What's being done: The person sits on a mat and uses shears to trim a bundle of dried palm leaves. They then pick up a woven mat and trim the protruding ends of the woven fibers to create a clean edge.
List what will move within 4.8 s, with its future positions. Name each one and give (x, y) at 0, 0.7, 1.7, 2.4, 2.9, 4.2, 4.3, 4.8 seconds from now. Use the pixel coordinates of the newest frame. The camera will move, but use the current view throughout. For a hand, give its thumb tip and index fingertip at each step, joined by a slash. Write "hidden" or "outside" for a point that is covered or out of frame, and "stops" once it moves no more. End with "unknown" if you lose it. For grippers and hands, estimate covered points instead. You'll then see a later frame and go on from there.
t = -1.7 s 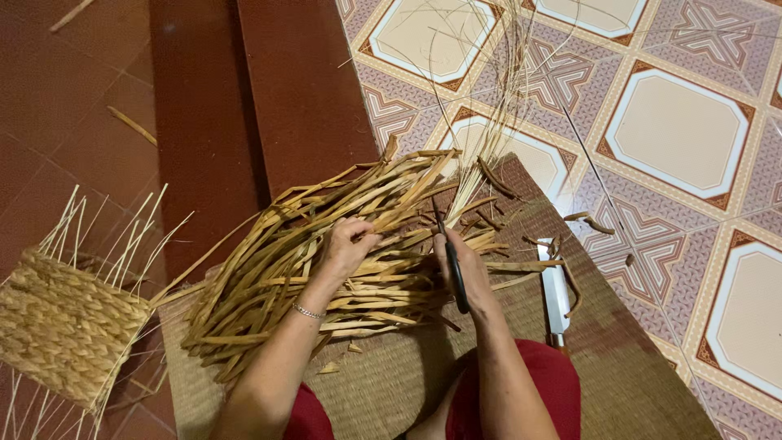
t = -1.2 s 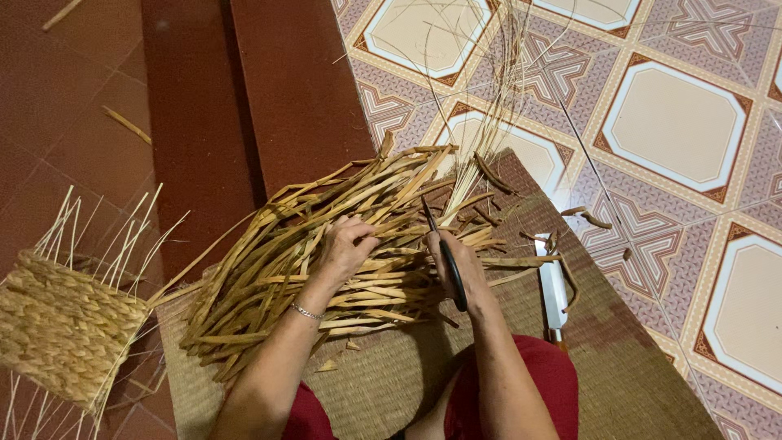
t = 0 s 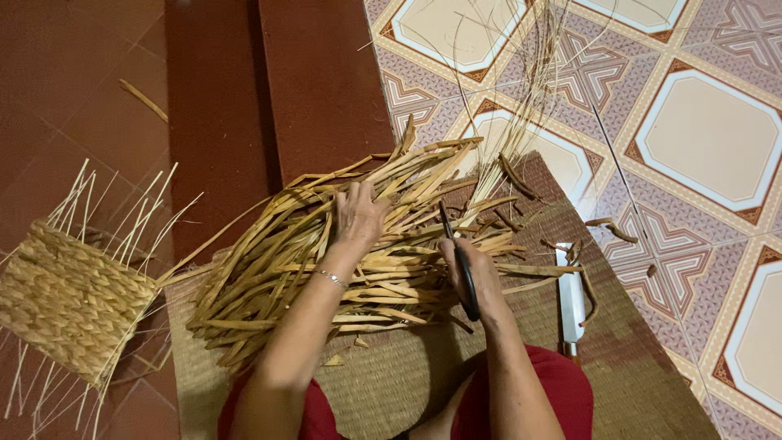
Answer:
bundle of dried palm leaves: (336, 251) (337, 250) (351, 240) (327, 216) (330, 217) (341, 228) stops
black shears: (459, 264) (445, 270) (544, 247) (542, 243) (534, 245) (488, 259) stops
left hand: (384, 210)/(384, 214) (406, 220)/(403, 222) (366, 291)/(390, 235) (344, 218)/(336, 207) (340, 215)/(335, 203) (443, 199)/(451, 200) (440, 205)/(446, 212) (447, 208)/(447, 223)
right hand: (446, 244)/(449, 254) (427, 248)/(432, 252) (578, 222)/(534, 219) (575, 221)/(528, 220) (559, 221)/(518, 225) (485, 236)/(464, 233) (480, 237)/(463, 233) (486, 235)/(465, 244)

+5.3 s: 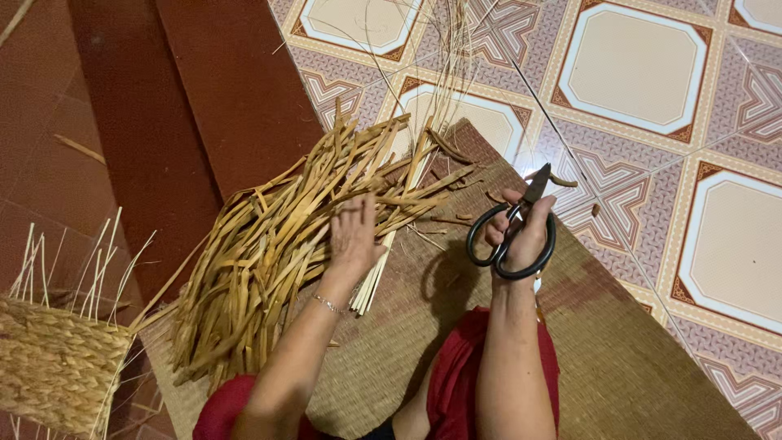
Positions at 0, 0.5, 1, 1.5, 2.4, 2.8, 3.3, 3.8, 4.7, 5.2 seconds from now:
bundle of dried palm leaves: (296, 235) (292, 233) (288, 237) (288, 241) (284, 239) (283, 241) (282, 241) (281, 242) stops
black shears: (517, 222) (503, 225) (421, 251) (417, 255) (409, 246) (408, 247) (410, 246) (417, 243) (413, 248) (414, 251)
left hand: (387, 246)/(370, 193) (338, 205)/(337, 209) (341, 212)/(340, 221) (344, 211)/(329, 227) (349, 215)/(352, 222) (351, 217)/(351, 227) (352, 217)/(352, 230) (350, 219)/(347, 214) (378, 202)/(376, 202) (378, 205)/(376, 199)
right hand: (557, 200)/(505, 197) (535, 196)/(487, 200) (402, 234)/(403, 238) (394, 235)/(403, 226) (388, 233)/(394, 230) (393, 230)/(399, 246) (396, 225)/(397, 244) (403, 225)/(400, 235) (395, 233)/(404, 240) (394, 235)/(401, 243)

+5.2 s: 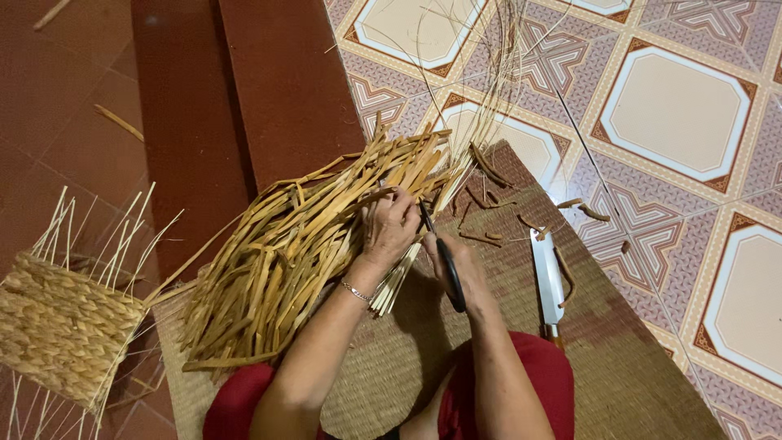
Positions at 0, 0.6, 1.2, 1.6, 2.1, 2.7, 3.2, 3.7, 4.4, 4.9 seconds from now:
bundle of dried palm leaves: (310, 235) (311, 236) (308, 238) (309, 236) (309, 235) (288, 250) (285, 253) (295, 242) (287, 245) (294, 238)
black shears: (444, 257) (472, 242) (447, 258) (430, 256) (428, 255) (442, 253) (469, 245) (483, 261) (453, 266) (453, 266)
left hand: (412, 208)/(410, 202) (412, 223)/(409, 213) (381, 199)/(381, 200) (393, 209)/(396, 209) (399, 216)/(401, 221) (310, 263)/(298, 238) (283, 246)/(227, 213) (343, 273)/(304, 196) (276, 190)/(259, 187) (285, 244)/(292, 243)
right hand: (427, 238)/(431, 247) (473, 217)/(456, 228) (431, 235)/(431, 236) (416, 242)/(417, 243) (419, 240)/(422, 252) (439, 227)/(443, 235) (467, 224)/(474, 229) (485, 263)/(498, 241) (329, 301)/(344, 286) (298, 272)/(307, 265)

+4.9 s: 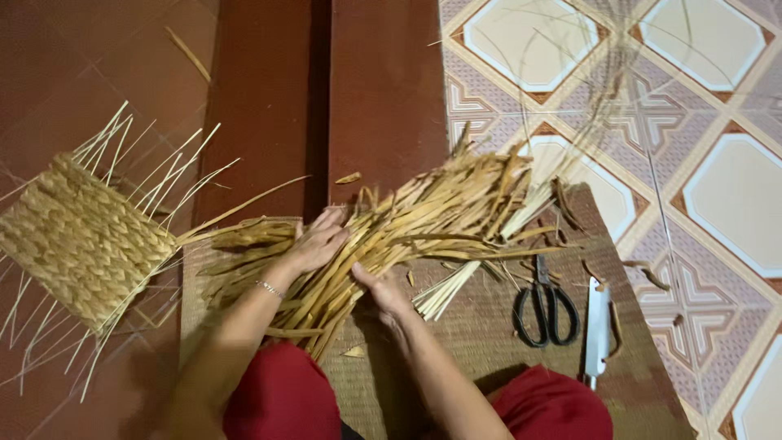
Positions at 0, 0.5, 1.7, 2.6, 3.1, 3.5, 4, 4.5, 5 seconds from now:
bundle of dried palm leaves: (373, 235) (413, 169) (481, 227) (480, 220) (473, 213) (477, 214) (701, 215) stops
woven mat with protruding fibers: (83, 242) (83, 242) (83, 242) (98, 238) (65, 244) (45, 256) (246, 160) (461, 187) (492, 250)
left hand: (346, 234)/(346, 233) (454, 179)/(406, 155) (290, 271)/(287, 263) (145, 290)/(159, 291) (83, 285)/(94, 280) (51, 314)/(48, 299) (281, 303)/(264, 270) (353, 393)/(356, 355) (262, 256)/(272, 241)
right hand: (354, 266)/(357, 259) (442, 223)/(448, 211) (419, 274)/(436, 229) (429, 252)/(421, 212) (427, 252)/(421, 209) (405, 286)/(406, 235) (376, 266)/(344, 255) (615, 267)/(577, 239) (713, 232)/(639, 211)

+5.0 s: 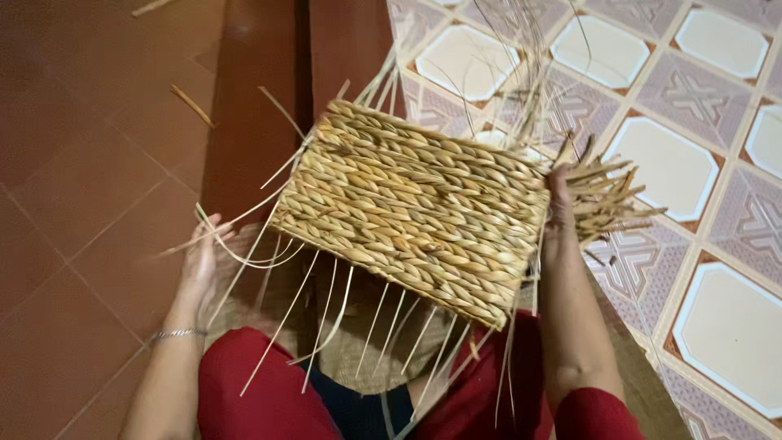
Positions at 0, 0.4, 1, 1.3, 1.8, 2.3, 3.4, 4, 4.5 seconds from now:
woven mat with protruding fibers: (413, 210) (392, 207) (413, 191) (416, 187) (390, 198) (411, 189) (421, 181) (412, 185) (419, 178)
wooden-handled knife: (536, 274) (536, 274) (536, 274) (536, 274) (550, 252) (585, 261) stops
left hand: (206, 225)/(219, 218) (245, 208)/(253, 220) (306, 255)/(315, 257) (294, 266)/(295, 267) (188, 299)/(191, 275) (404, 284)/(410, 239) (395, 244)/(400, 217) (361, 228)/(364, 221) (396, 222)/(400, 209)
right hand: (569, 166)/(527, 166) (529, 208)/(530, 210) (532, 168)/(532, 157) (605, 182)/(588, 182) (540, 278)/(558, 275) (527, 250)/(531, 237) (561, 270)/(565, 267) (542, 293)/(578, 277) (552, 303)/(579, 286)

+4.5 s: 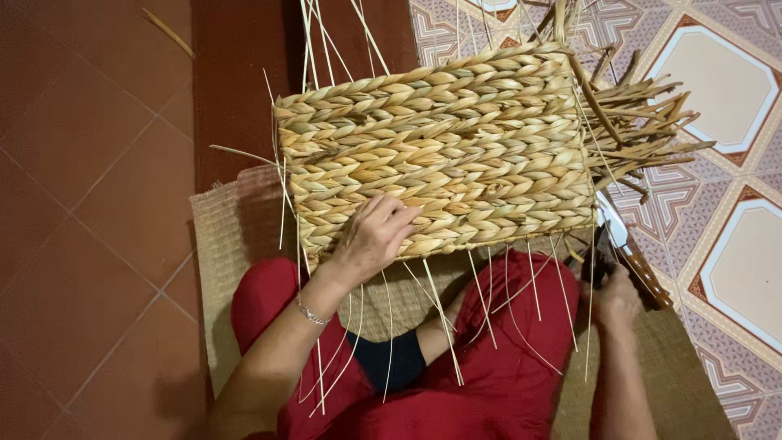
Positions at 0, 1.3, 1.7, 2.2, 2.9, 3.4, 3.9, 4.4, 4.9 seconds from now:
black shears: (599, 259) (459, 260) (455, 257) (460, 258) (448, 257) (509, 255) (500, 264) (477, 273) (436, 235)
woven mat with protruding fibers: (437, 156) (451, 159) (450, 160) (452, 162) (450, 162) (451, 154) (441, 153) (456, 152) (459, 158)
left hand: (411, 228)/(416, 213) (398, 219)/(397, 217) (396, 220)/(394, 219) (396, 223)/(394, 220) (395, 219)/(392, 219) (373, 209)/(379, 205) (412, 226)/(413, 227) (364, 221)/(361, 207) (373, 217)/(369, 217)
right hand: (583, 286)/(616, 268) (454, 281)/(453, 231) (451, 278)/(450, 228) (455, 280)/(452, 229) (450, 273)/(442, 231) (504, 277)/(514, 228) (494, 290)/(502, 240) (474, 295)/(476, 241) (433, 259)/(426, 210)

